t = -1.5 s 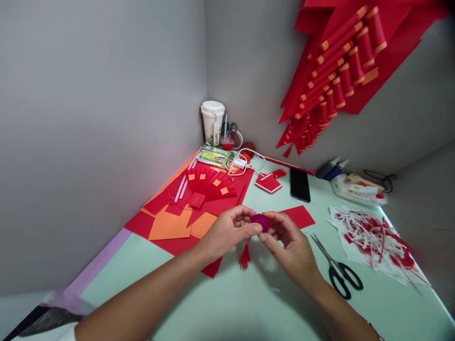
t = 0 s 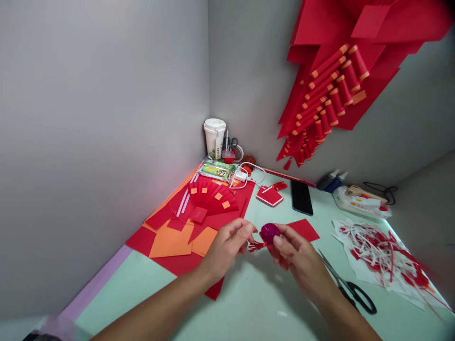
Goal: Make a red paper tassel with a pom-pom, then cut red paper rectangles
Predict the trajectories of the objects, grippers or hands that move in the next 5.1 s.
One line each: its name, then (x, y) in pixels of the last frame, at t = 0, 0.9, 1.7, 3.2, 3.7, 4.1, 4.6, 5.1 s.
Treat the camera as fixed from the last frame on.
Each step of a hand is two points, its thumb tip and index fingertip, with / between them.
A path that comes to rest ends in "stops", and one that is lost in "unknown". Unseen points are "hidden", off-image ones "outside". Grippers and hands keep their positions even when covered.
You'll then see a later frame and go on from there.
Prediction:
magenta pom-pom with red tassel: (269, 234) (301, 183) (261, 155) (247, 154) stops
stack of red taped cards: (270, 197) (270, 197) (270, 197) (270, 197) (270, 197) (263, 194) (262, 193) (267, 198)
left hand: (253, 225)/(257, 236) (259, 241)/(259, 241) (262, 258)/(264, 260) (263, 259)/(266, 262) (257, 252)/(258, 254) (260, 263)/(263, 266) (262, 268)/(265, 271) (261, 263)/(265, 266)
right hand: (273, 237)/(267, 231) (305, 186)/(304, 179) (264, 152)/(263, 152) (257, 153)/(258, 148) (266, 207)/(269, 195) (266, 203)/(266, 196) (264, 202)/(263, 195) (275, 201)/(275, 193)

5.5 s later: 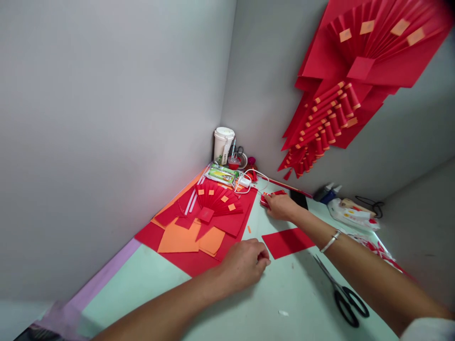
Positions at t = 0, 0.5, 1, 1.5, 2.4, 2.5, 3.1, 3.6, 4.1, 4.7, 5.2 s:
plain red paper rectangle: (288, 242) (288, 242) (288, 242) (288, 242) (300, 243) (292, 229) hidden hidden (235, 219) stops
stack of red taped cards: (265, 200) (266, 194) (280, 219) (289, 278) (273, 298) (276, 303) (279, 312) (278, 311) (277, 300) (280, 275) (281, 274)
black-handled scissors: (341, 292) (341, 292) (341, 292) (341, 292) (341, 292) (341, 292) (341, 292) hidden hidden (348, 291) (323, 269)
left hand: (267, 260)/(270, 264) (267, 262)/(270, 266) (262, 237)/(263, 234) (277, 282)/(277, 285) (271, 300)/(274, 261) (273, 305)/(280, 268) (278, 317)/(288, 279) (277, 314)/(286, 277) (275, 302)/(281, 269) (271, 272)/(275, 253) (271, 255)/(275, 250)
right hand: (269, 208)/(267, 201) (267, 203)/(266, 196) (289, 216)/(288, 218) (301, 258)/(290, 246) (296, 237)/(298, 234) (289, 225)/(290, 225) unknown

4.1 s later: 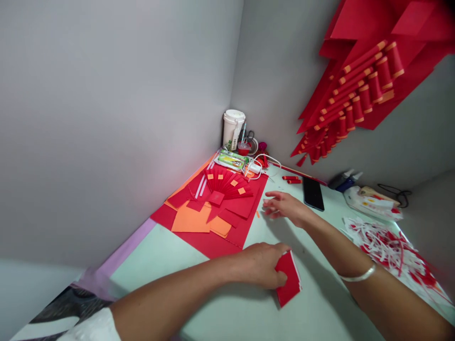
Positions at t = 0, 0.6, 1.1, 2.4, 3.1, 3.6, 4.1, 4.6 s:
stack of red taped cards: (288, 279) (285, 256) (285, 255) (293, 263) stops
red card with orange borders: hidden hidden hidden (294, 254) (279, 240) stops
black-handled scissors: hidden (358, 276) (334, 252) (328, 253) (313, 264) stops
left hand: (285, 281)/(291, 251) (280, 253)/(285, 236) (281, 238)/(285, 234) (301, 250)/(295, 249) (285, 234)/(282, 238) (286, 236)/(278, 241) stops
right hand: (263, 201)/(261, 198) (363, 292)/(356, 273) (333, 261)/(321, 244) (312, 260)/(309, 239) (315, 277)/(299, 254) stops

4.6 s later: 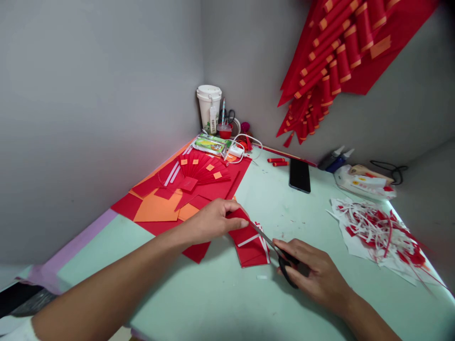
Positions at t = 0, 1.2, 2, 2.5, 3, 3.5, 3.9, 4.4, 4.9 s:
red card with orange borders: (243, 228) (243, 228) (245, 229) (245, 227) (245, 229) (245, 229) (245, 230) (244, 234) (258, 213)
black-handled scissors: (279, 252) (279, 252) (280, 253) (281, 252) (279, 252) (280, 252) (282, 246) (286, 231) (288, 237)
left hand: (253, 224)/(243, 229) (250, 225)/(247, 229) (252, 226)/(251, 230) (250, 224)/(250, 228) (252, 225)/(251, 229) (252, 225)/(251, 229) (252, 225)/(251, 228) (254, 218)/(251, 219) (245, 217)/(260, 216)
right hand: (286, 266)/(272, 244) (286, 266)/(272, 244) (286, 266)/(272, 244) (289, 266)/(275, 243) (287, 266)/(273, 243) (288, 265)/(274, 243) (290, 261)/(277, 239) (290, 245)/(285, 223) (292, 245)/(287, 227)

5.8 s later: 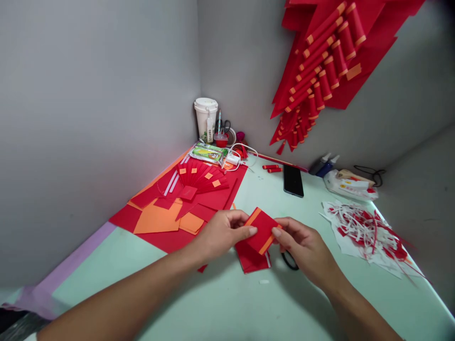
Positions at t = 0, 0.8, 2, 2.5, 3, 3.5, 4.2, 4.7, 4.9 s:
red card with orange borders: (261, 230) (253, 235) (243, 224) (244, 214) (246, 215) (247, 216) (249, 220) (247, 216) (245, 221)
black-handled scissors: (289, 259) (286, 247) (293, 237) (272, 252) (272, 255) (272, 254) (273, 252) (290, 232) (295, 235)
left hand: (260, 227)/(257, 228) (254, 221)/(247, 221) (244, 206)/(241, 211) (238, 204)/(236, 202) (240, 203)/(239, 202) (241, 204)/(240, 203) (244, 208)/(242, 209) (244, 213)/(242, 203) (246, 220)/(246, 204)
right hand: (272, 229)/(265, 229) (280, 237)/(272, 233) (298, 247)/(291, 229) (273, 263)/(268, 239) (273, 268)/(266, 241) (275, 267)/(267, 242) (276, 263)/(268, 240) (294, 244)/(290, 228) (299, 244)/(295, 229)

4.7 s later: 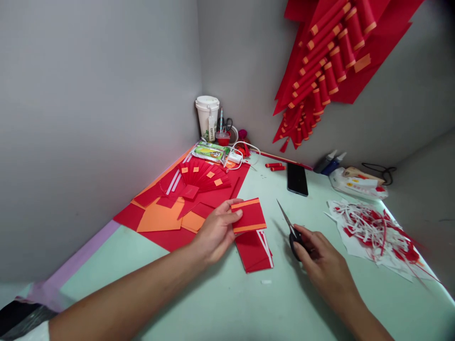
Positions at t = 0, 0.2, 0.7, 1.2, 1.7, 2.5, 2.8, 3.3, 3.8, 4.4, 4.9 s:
red card with orange borders: (248, 216) (247, 220) (236, 278) stops
red card with white tape: hidden hidden hidden (260, 246) (255, 244) (252, 239) (254, 239) (253, 239) (253, 239) (256, 244) (258, 245)
black-handled scissors: (293, 232) (298, 235) (299, 235) (295, 241) (299, 252) (303, 251) (300, 258) (297, 258) (297, 259) (297, 259) (293, 262)
left hand: (246, 213)/(244, 202) (248, 220)/(247, 203) (258, 246)/(249, 236) (263, 238)/(254, 236) (264, 231)/(257, 233) (261, 221)/(257, 227) (263, 228)/(261, 230) (262, 230)/(259, 233) (263, 229)/(259, 232) (268, 236)/(263, 240) (271, 244)/(268, 245)
right hand: (297, 244)/(293, 228) (303, 244)/(298, 229) (304, 245)/(298, 230) (300, 248)/(293, 232) (301, 262)/(290, 240) (307, 263)/(294, 240) (310, 272)/(291, 250) (308, 273)/(289, 248) (308, 272)/(289, 253) (305, 271)/(287, 252) (300, 273)/(283, 254)

